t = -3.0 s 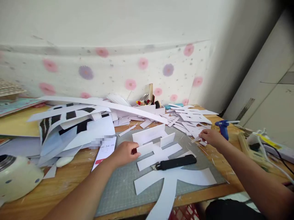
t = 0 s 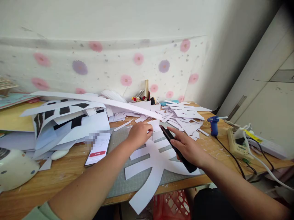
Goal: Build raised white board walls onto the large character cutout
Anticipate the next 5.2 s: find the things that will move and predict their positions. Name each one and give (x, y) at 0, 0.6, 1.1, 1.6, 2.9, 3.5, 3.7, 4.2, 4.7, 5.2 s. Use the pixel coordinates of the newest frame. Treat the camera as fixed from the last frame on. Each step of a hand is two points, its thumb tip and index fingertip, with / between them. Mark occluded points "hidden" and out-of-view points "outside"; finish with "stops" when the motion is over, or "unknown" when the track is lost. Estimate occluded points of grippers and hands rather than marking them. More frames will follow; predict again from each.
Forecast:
black utility knife: (178, 150) (174, 152) (170, 152) (170, 153) (168, 153) (167, 155) (168, 158) (170, 155) (167, 154) (167, 155)
right hand: (171, 141)/(166, 128) (167, 145)/(161, 133) (165, 145)/(158, 134) (164, 145)/(158, 134) (164, 147)/(157, 136) (163, 150)/(156, 139) (164, 152)/(157, 143) (165, 149)/(157, 139) stops

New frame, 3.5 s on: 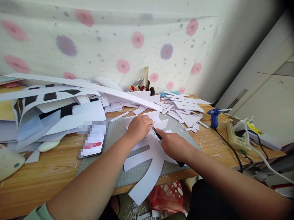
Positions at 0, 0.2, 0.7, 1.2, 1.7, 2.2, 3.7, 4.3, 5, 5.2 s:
black utility knife: (168, 146) (168, 150) (171, 146) (168, 145) (168, 146) (167, 148) hidden (192, 136) hidden hidden
large white character cutout with raised walls: (156, 150) (156, 150) (156, 150) (156, 150) (156, 150) (156, 150) (157, 149) (156, 151) (154, 145) (154, 145)
left hand: (150, 125)/(151, 128) (150, 125)/(151, 128) (149, 125)/(152, 125) (146, 126)/(156, 126) (146, 126)/(155, 126) (148, 126)/(155, 125) (146, 135)/(152, 137) (154, 138)/(155, 139) (131, 126)/(129, 126) (126, 124)/(126, 122)
right hand: (164, 141)/(156, 131) (165, 143)/(156, 134) (166, 140)/(157, 130) (165, 140)/(157, 129) (165, 141)/(156, 130) (164, 141)/(156, 133) (175, 130)/(173, 123) (159, 138)/(157, 141) (174, 123)/(171, 115) (166, 125)/(161, 119)

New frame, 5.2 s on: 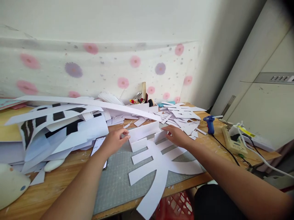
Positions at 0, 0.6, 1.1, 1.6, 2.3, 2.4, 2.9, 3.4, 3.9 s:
large white character cutout with raised walls: (157, 155) (159, 151) (155, 156) (153, 157) (152, 156) (153, 156) (151, 157) (152, 157) (150, 159)
left hand: (129, 136)/(129, 135) (126, 128)/(125, 125) (125, 128)/(125, 124) (125, 128)/(125, 125) (125, 127)/(122, 125) stops
right hand: (167, 135)/(162, 129) (174, 126)/(169, 126) (174, 130)/(171, 126) (169, 136)/(167, 124) (172, 139)/(171, 135) (173, 136)/(172, 135) (166, 137)/(173, 136) (172, 133)/(177, 138) (177, 133)/(177, 140)

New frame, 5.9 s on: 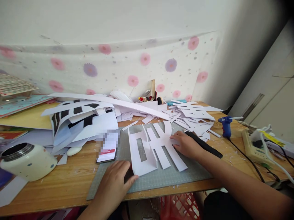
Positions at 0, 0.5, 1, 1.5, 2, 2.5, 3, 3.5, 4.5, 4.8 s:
long white board strip: (112, 100) (112, 100) (112, 100) (112, 100) (112, 100) (112, 100) (112, 100) (107, 97) (123, 101) (132, 104)
left hand: (136, 175)/(130, 175) (125, 126)/(127, 125) (136, 131)/(138, 127) (141, 133)/(146, 129) (132, 126)/(134, 122) (131, 127)/(131, 125) (133, 129)/(132, 124) (132, 130)/(133, 125) (127, 123)/(128, 120) (126, 121)/(126, 116)
right hand: (175, 144)/(170, 139) (161, 162)/(154, 150) (155, 144)/(152, 134) (150, 143)/(146, 134) (166, 152)/(157, 151) (160, 165)/(155, 155) (182, 126)/(180, 124) (167, 123)/(164, 121) (173, 113)/(171, 117) (177, 119)/(171, 119)

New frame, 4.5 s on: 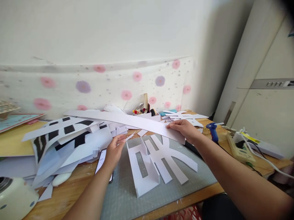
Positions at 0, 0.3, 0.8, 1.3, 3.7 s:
long white board strip: (126, 120) (128, 122) (123, 132) (126, 133) outside
left hand: (125, 138)/(125, 135) (125, 136)/(124, 131) (126, 135)/(125, 134) (126, 136)/(123, 131) outside/(104, 211)
right hand: (169, 125)/(167, 128) (173, 130)/(168, 130) (172, 141)/(164, 138) (175, 149)/(164, 137) (164, 176)/(157, 177)

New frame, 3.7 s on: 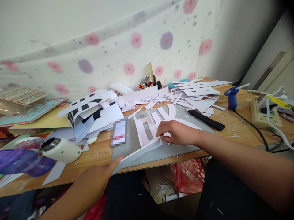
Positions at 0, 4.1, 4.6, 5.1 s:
black utility knife: (206, 119) (152, 176) stops
long white board strip: (108, 172) (95, 181) (87, 189) (87, 188)
left hand: (111, 176)/(120, 159) (112, 173)/(125, 155) (121, 164)/(127, 157) (126, 158)/(123, 164)
right hand: (163, 139)/(157, 139) (149, 169)/(147, 162) (147, 170)/(148, 161) (149, 174)/(147, 164)

